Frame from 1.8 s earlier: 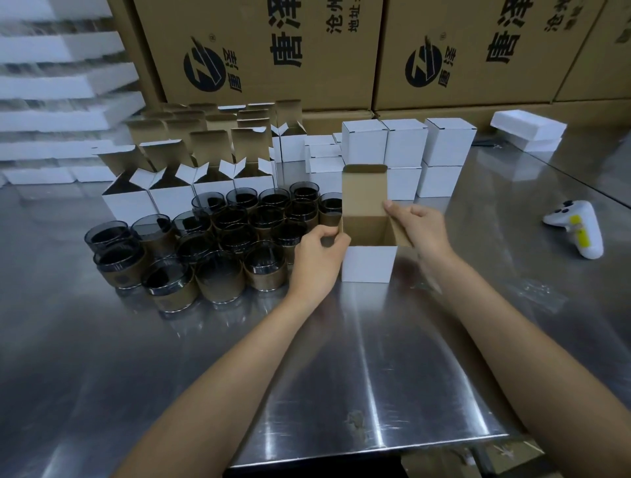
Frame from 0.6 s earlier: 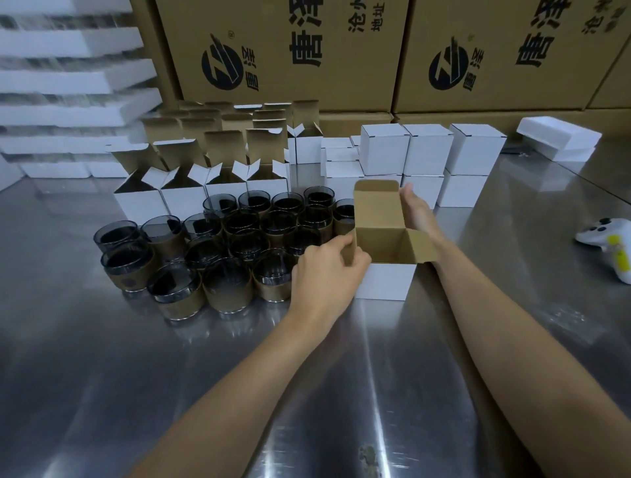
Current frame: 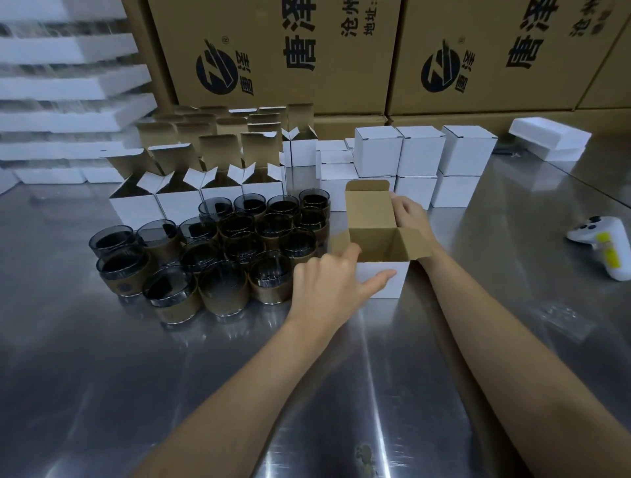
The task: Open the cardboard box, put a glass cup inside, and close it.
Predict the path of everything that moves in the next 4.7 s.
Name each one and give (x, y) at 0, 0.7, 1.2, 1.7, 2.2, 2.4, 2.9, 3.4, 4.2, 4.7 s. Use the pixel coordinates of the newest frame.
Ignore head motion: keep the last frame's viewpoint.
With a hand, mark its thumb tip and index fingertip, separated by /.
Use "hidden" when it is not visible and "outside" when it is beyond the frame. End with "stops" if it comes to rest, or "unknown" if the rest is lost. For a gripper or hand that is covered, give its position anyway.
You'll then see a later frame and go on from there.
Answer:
small white cardboard box: (378, 259) (355, 230) (361, 234) (362, 243) stops
dark glass cup with brown sleeve: (374, 211) (415, 201) (404, 185) (371, 206) (357, 223) (355, 229) (355, 229) (355, 229) hidden hidden
left hand: (391, 268)/(351, 255) (345, 256)/(334, 220) (350, 257)/(339, 221) (353, 256)/(337, 218) (353, 260)/(331, 216) (353, 261)/(331, 217) (346, 263)/(307, 213) (353, 265)/(301, 210) (347, 267)/(345, 223) (350, 262)/(342, 224)
right hand: (390, 196)/(383, 214) (425, 202)/(426, 204) (410, 175)/(413, 177) (369, 208)/(378, 209) (348, 230)/(359, 233) (349, 230)/(355, 238) (406, 221)/(395, 208) (372, 219)/(362, 212) (373, 223)/(363, 209) (372, 220)/(372, 207)

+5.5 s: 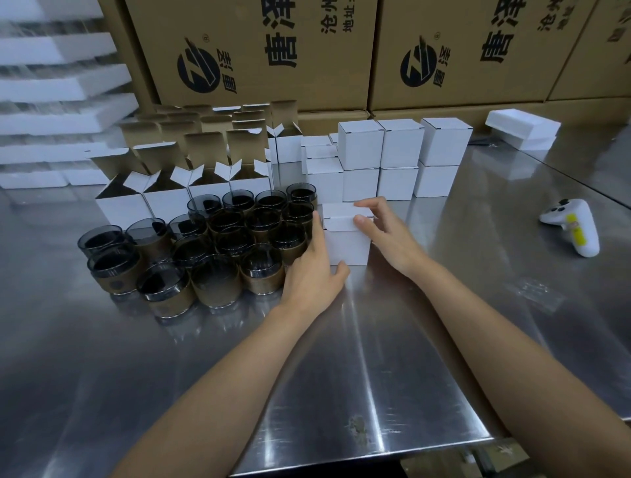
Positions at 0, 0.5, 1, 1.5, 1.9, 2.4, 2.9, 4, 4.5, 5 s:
small white cardboard box: (346, 235) (346, 235) (345, 235) (345, 233) (352, 229) (346, 227) (330, 165) (322, 145) stops
left hand: (339, 260)/(309, 208) (341, 260)/(314, 201) (342, 259)/(333, 215) (338, 258)/(308, 207) (351, 238)/(316, 213) (339, 229)/(322, 207) (343, 256)/(339, 252) (341, 252)/(344, 235) (339, 252)/(344, 236) (332, 252)/(340, 260)
right hand: (354, 213)/(356, 208) (350, 224)/(349, 213) (352, 226)/(348, 218) (342, 252)/(359, 200) (357, 228)/(361, 201) (348, 258)/(340, 194) (339, 194)/(340, 148) (332, 187)/(306, 162) (330, 196)/(299, 161) (339, 225)/(316, 202)

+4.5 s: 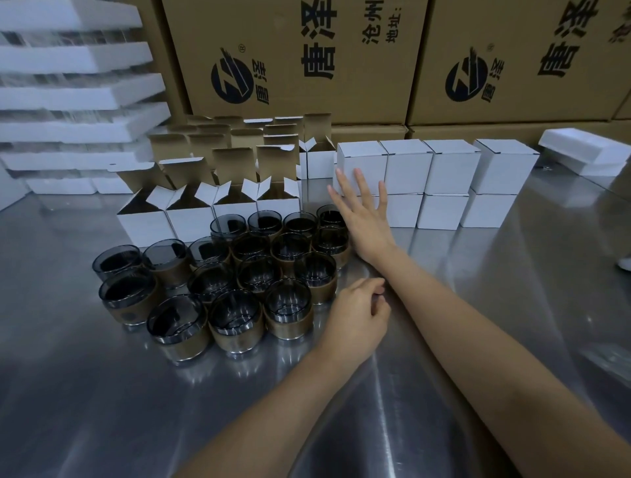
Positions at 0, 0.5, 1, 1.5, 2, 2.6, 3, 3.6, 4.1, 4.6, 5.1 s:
small white cardboard box: (318, 157) (318, 157) (318, 157) (318, 157) (317, 144) (328, 118) (339, 79) (394, 266) (392, 263) (395, 277) (401, 278)
left hand: (376, 293)/(383, 273) (368, 292)/(377, 302) (352, 236)/(358, 246) (318, 154)/(318, 161) (326, 160)/(330, 155) (321, 132)/(324, 121) (321, 105)/(325, 96) (369, 312)/(375, 298) (384, 291)/(387, 267) (384, 287)/(343, 241) (385, 284)/(376, 271)
right hand: (365, 221)/(334, 182) (376, 258)/(350, 230) (361, 267)/(353, 269) (357, 237)/(346, 241) (348, 239)/(339, 242) (349, 240)/(341, 242) (348, 239)/(339, 243) (485, 257)/(480, 230) (402, 252)/(410, 225) (402, 251)/(405, 238) (441, 260)/(419, 263)

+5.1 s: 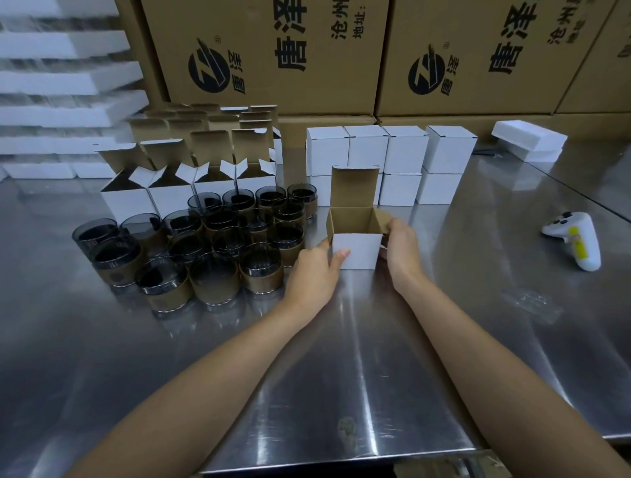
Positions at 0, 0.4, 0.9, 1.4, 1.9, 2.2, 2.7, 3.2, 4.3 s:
small white cardboard box: (355, 236) (352, 234) (356, 234) (361, 233) (336, 230) (340, 234) (338, 234) (334, 230) (339, 233)
dark glass cup with brown sleeve: (261, 268) (261, 268) (260, 268) (322, 214) (352, 202) (344, 206) (334, 219) (332, 222) hidden
left hand: (345, 245)/(339, 237) (339, 242)/(324, 229) unknown
right hand: (393, 225)/(374, 228) (390, 219)/(382, 207) (249, 278)/(255, 263) (335, 209)/(342, 221) (358, 205)/(368, 208) (348, 215)/(355, 209) (350, 230)/(346, 229) (364, 215)/(349, 203) (362, 221)/(347, 222)

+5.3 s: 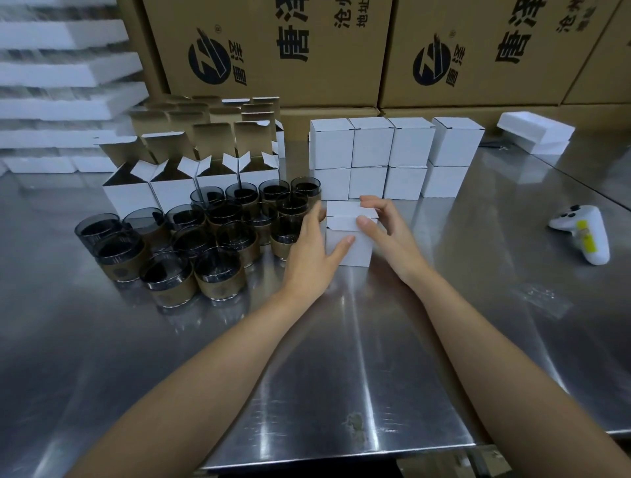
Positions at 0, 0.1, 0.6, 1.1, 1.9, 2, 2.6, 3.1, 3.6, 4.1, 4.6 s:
small white cardboard box: (350, 234) (350, 234) (351, 234) (352, 234) (409, 210) (419, 204) (447, 191) stops
left hand: (350, 234)/(321, 198) (350, 234)/(313, 193) (337, 224)/(337, 210) (335, 225)/(337, 210) (349, 246)/(345, 225) (348, 247)/(345, 227) (346, 247)/(349, 231) (339, 235)/(344, 234) (326, 230)/(336, 230) (268, 164)/(265, 171) (264, 159)/(267, 164)
right hand: (358, 217)/(359, 210) (358, 216)/(358, 208) (356, 226)/(348, 221) (350, 237)/(349, 220) (414, 210)/(414, 195) (439, 207)/(434, 194) (435, 199)/(457, 184) (403, 198)/(407, 180) (332, 225)/(315, 228) (325, 228)/(308, 232) (320, 229)/(305, 233)

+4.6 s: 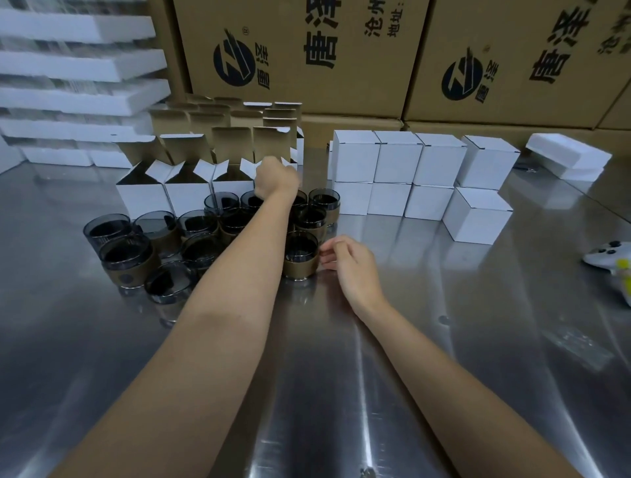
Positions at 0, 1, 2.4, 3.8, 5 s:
small white cardboard box: (276, 175) (374, 231) (363, 242) (385, 252) (381, 254)
left hand: (283, 168)/(285, 173) (396, 238)/(391, 264) (330, 230)/(343, 243) (367, 239)/(366, 232) (355, 225)/(335, 227)
right hand: (337, 246)/(321, 251) (404, 232)/(386, 229) (395, 234)/(375, 239) (413, 230)/(419, 175) (369, 269)/(386, 230)

